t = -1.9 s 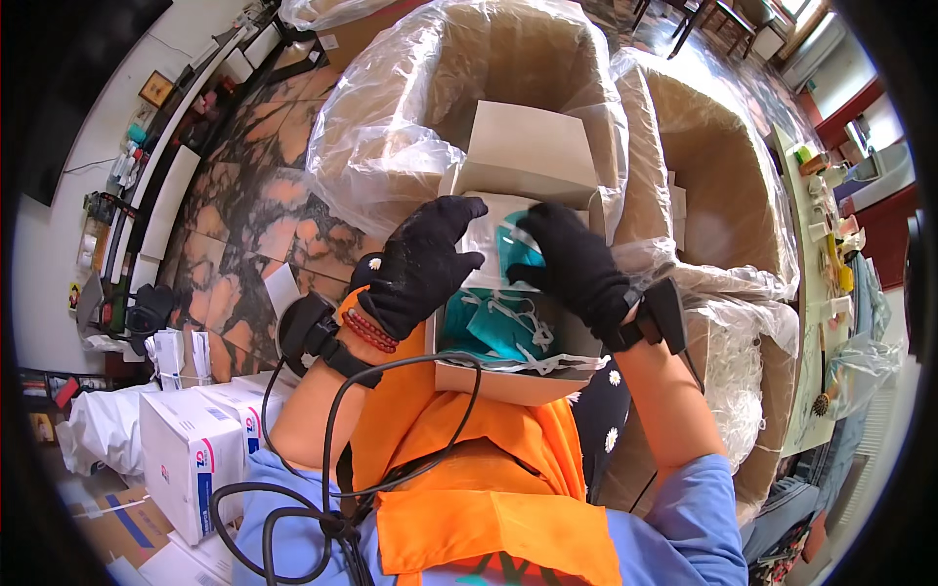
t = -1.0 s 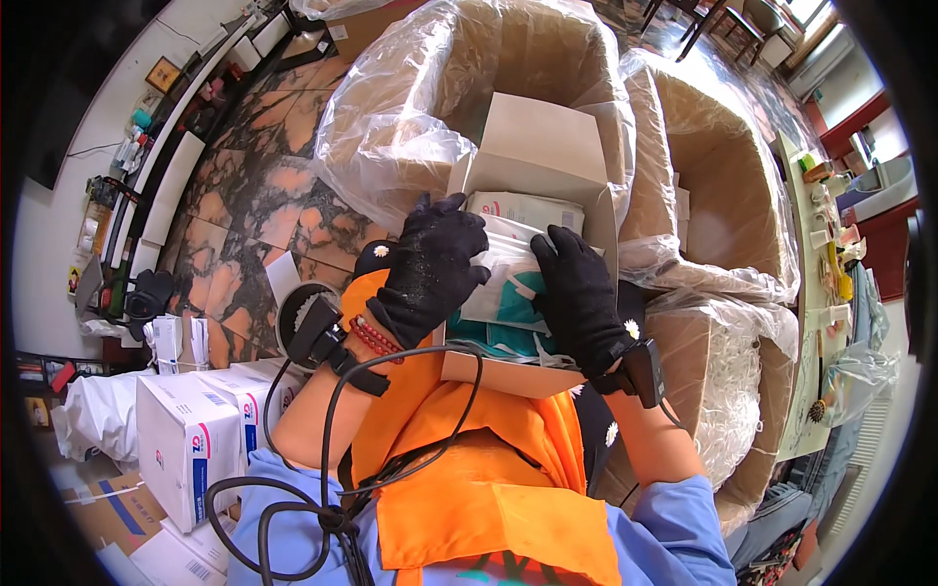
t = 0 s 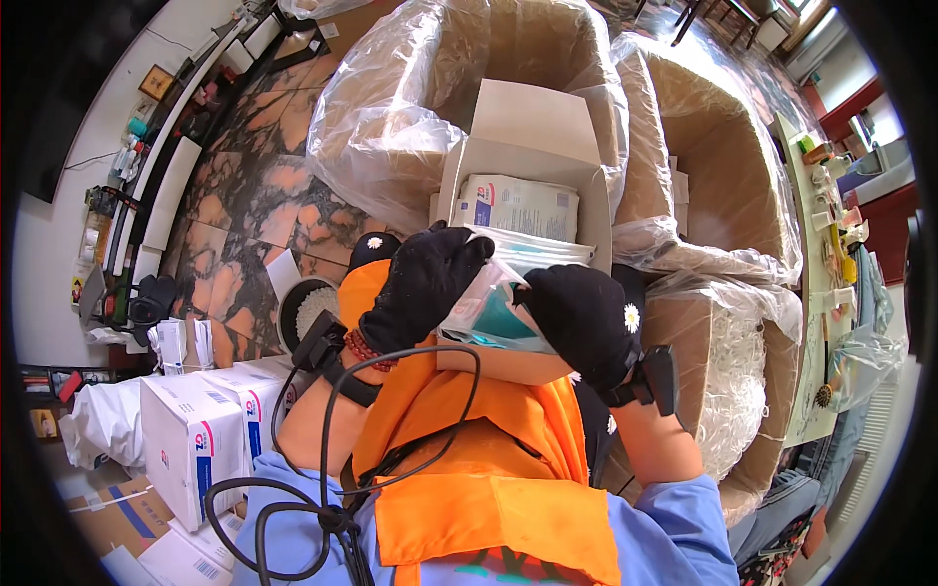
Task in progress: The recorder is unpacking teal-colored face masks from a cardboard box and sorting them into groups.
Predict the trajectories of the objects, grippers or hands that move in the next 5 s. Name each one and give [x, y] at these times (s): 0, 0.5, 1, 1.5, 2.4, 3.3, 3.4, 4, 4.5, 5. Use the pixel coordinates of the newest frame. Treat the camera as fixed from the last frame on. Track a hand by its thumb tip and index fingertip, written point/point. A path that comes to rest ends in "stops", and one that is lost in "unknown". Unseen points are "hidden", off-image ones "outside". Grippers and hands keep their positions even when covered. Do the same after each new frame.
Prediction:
teal face mask: [501, 315] [538, 303] [547, 298] [552, 303] [557, 312] [515, 234] [550, 238] [518, 262] [522, 326] hidden
clear and white mask wrapper: [495, 306] [538, 298] [559, 295] [562, 296] [559, 303] [527, 237] [562, 241] [760, 202] hidden hidden
bunch of white mask packets: [531, 252] [531, 252] [531, 252] [531, 252] [531, 252] [531, 252] [531, 252] [531, 252] [531, 252] [505, 240]
left hand: [481, 258]/[474, 248] [473, 225]/[470, 209] [532, 270]/[538, 252] [534, 289]/[541, 269] [535, 300]/[544, 278] [451, 248]/[460, 220] [489, 253]/[492, 227] [476, 246]/[478, 242] [490, 339]/[498, 334] [489, 297]/[497, 304]
right hand: [529, 298]/[531, 294] [578, 300]/[580, 290] [588, 276]/[590, 275] [586, 274]/[586, 272] [568, 273]/[580, 278] [647, 283]/[643, 256] [619, 285]/[614, 263] [762, 250]/[763, 245] [568, 263]/[580, 198] [541, 272]/[546, 239]

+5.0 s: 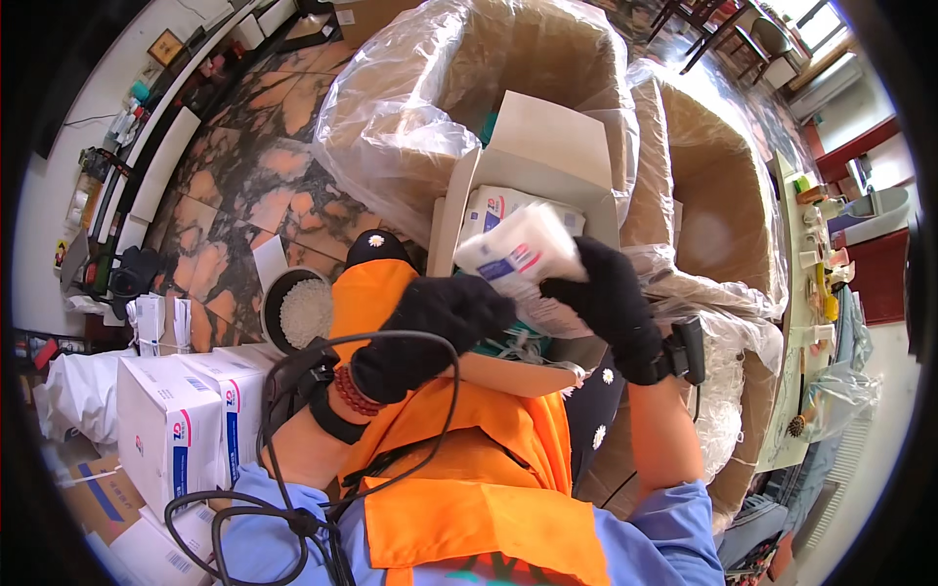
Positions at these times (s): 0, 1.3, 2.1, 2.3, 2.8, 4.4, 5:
bunch of white mask packets: [523, 256] [536, 277] [535, 284] [549, 287] [596, 256] [540, 311] [557, 298]
left hand: [503, 311]/[506, 318] [541, 276]/[532, 258] [517, 192]/[520, 197] [504, 156]/[507, 183] [533, 237]/[543, 251] [520, 256]/[532, 252] [502, 292]/[512, 282]
right hand: [547, 290]/[554, 258] [526, 300]/[531, 285] [543, 351]/[554, 331] [564, 347]/[571, 332] [565, 312]/[561, 276] [586, 291]/[594, 297] [614, 274]/[621, 283]

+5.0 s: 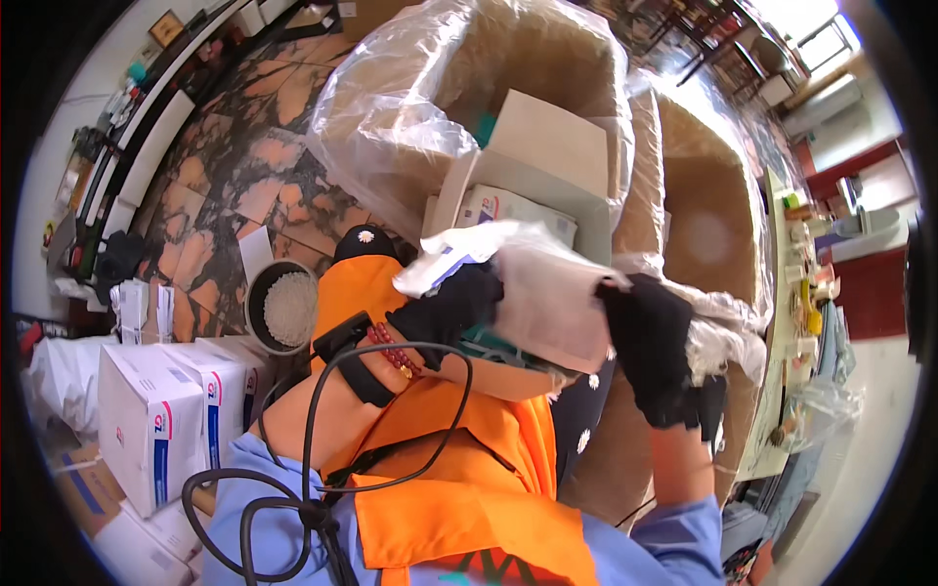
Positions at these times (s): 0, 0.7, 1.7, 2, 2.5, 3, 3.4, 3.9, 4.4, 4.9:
bunch of white mask packets: [550, 300] [587, 279] [583, 301] [581, 307] [590, 317] [601, 314] [647, 298] [619, 299] [636, 286] [649, 275]
left hand: [491, 292]/[501, 282] [512, 275]/[516, 230] [545, 292]/[550, 233] [545, 302]/[552, 239] [552, 325]/[556, 280] [522, 291]/[522, 266] [479, 318]/[482, 304] [558, 302]/[564, 271] [520, 311]/[538, 269] [504, 291]/[516, 279]
right hand: [606, 280]/[613, 288] [680, 268]/[667, 281] [647, 305]/[620, 287] [635, 304]/[612, 297] [647, 307]/[621, 299] [665, 292]/[648, 287] [705, 313]/[685, 296] [660, 292]/[642, 276] [669, 306]/[654, 283] [626, 314]/[644, 277]

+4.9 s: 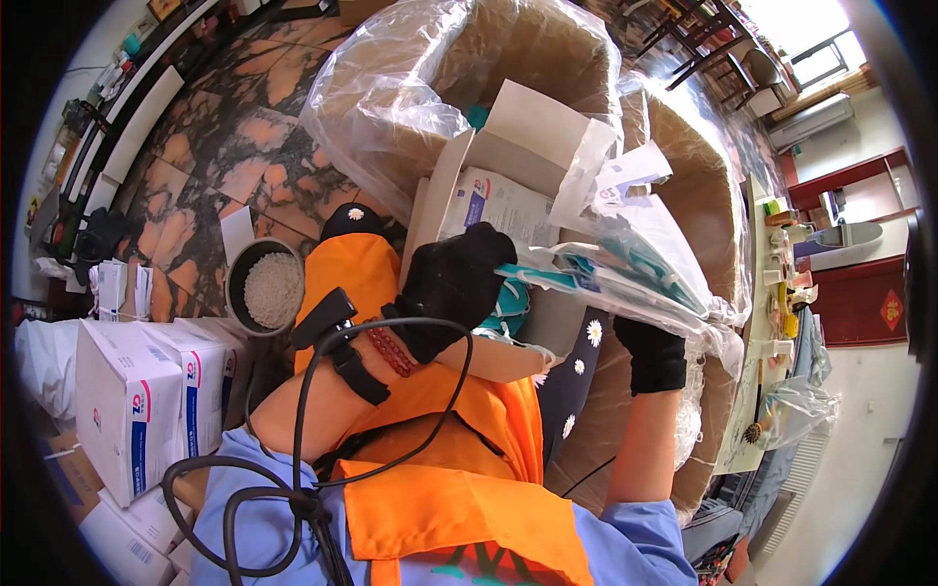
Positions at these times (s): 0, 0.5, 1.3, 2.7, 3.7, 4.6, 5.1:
bunch of white mask packets: [633, 264] [623, 281] [642, 272] [655, 289] [620, 300] [603, 292] [584, 315]
teal face mask: [542, 277] [504, 191] hidden hidden hidden hidden hidden
left hand: [496, 269]/[509, 257] [474, 234]/[480, 209] [553, 287]/[558, 275] [489, 268]/[508, 248] [592, 269]/[593, 248] [577, 258]/[575, 241] [545, 250]/[561, 224]
right hand: [610, 300]/[628, 265] [632, 301]/[616, 276] [659, 296]/[636, 267] [672, 317]/[653, 300] [645, 310]/[626, 291] [633, 318]/[614, 300] [625, 317]/[609, 299]

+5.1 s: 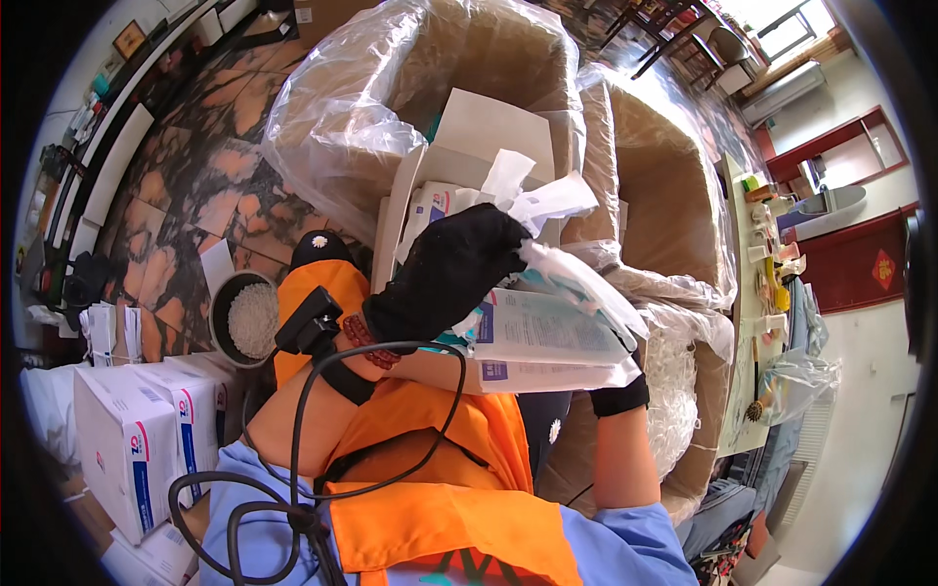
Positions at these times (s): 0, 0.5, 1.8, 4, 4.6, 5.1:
bunch of white mask packets: [557, 322] [537, 305] [541, 285] [629, 220] hidden hidden
stack of white mask packets: [443, 209] [443, 209] [443, 209] [443, 209] [444, 221] [475, 195]
left hand: [507, 262]/[520, 234] [515, 284]/[516, 238] [479, 299]/[485, 284] [472, 333]/[466, 296] [477, 347]/[469, 326] [443, 193]/[454, 168]
right hand: [602, 319]/[584, 301] [583, 295]/[562, 282] [606, 284]/[604, 285] [643, 219]/[640, 210] [477, 256]/[472, 210] [489, 221]/[492, 197]

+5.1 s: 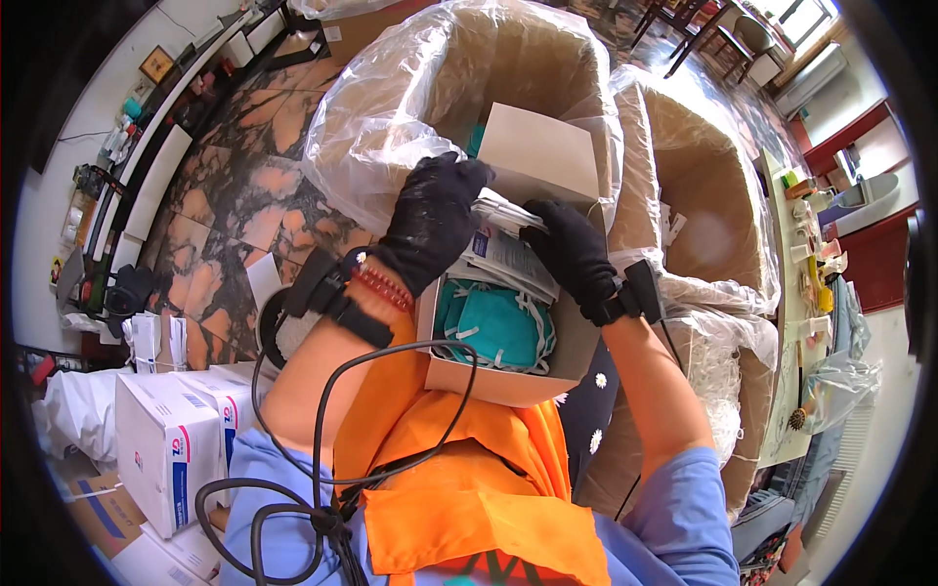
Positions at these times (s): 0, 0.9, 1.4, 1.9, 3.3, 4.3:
stack of white mask packets: [506, 214] [535, 276] [489, 299] [536, 315] [553, 289] [548, 266]
left hand: [479, 207]/[489, 182] [529, 189]/[523, 185] [512, 225]/[504, 227] [507, 168]/[489, 160] [536, 330]/[562, 295] [541, 316]/[525, 211]
right hand: [528, 232]/[530, 209] [544, 226]/[546, 211] [506, 299]/[509, 292] [570, 326]/[588, 327] [602, 310]/[614, 286] [561, 311]/[578, 280]

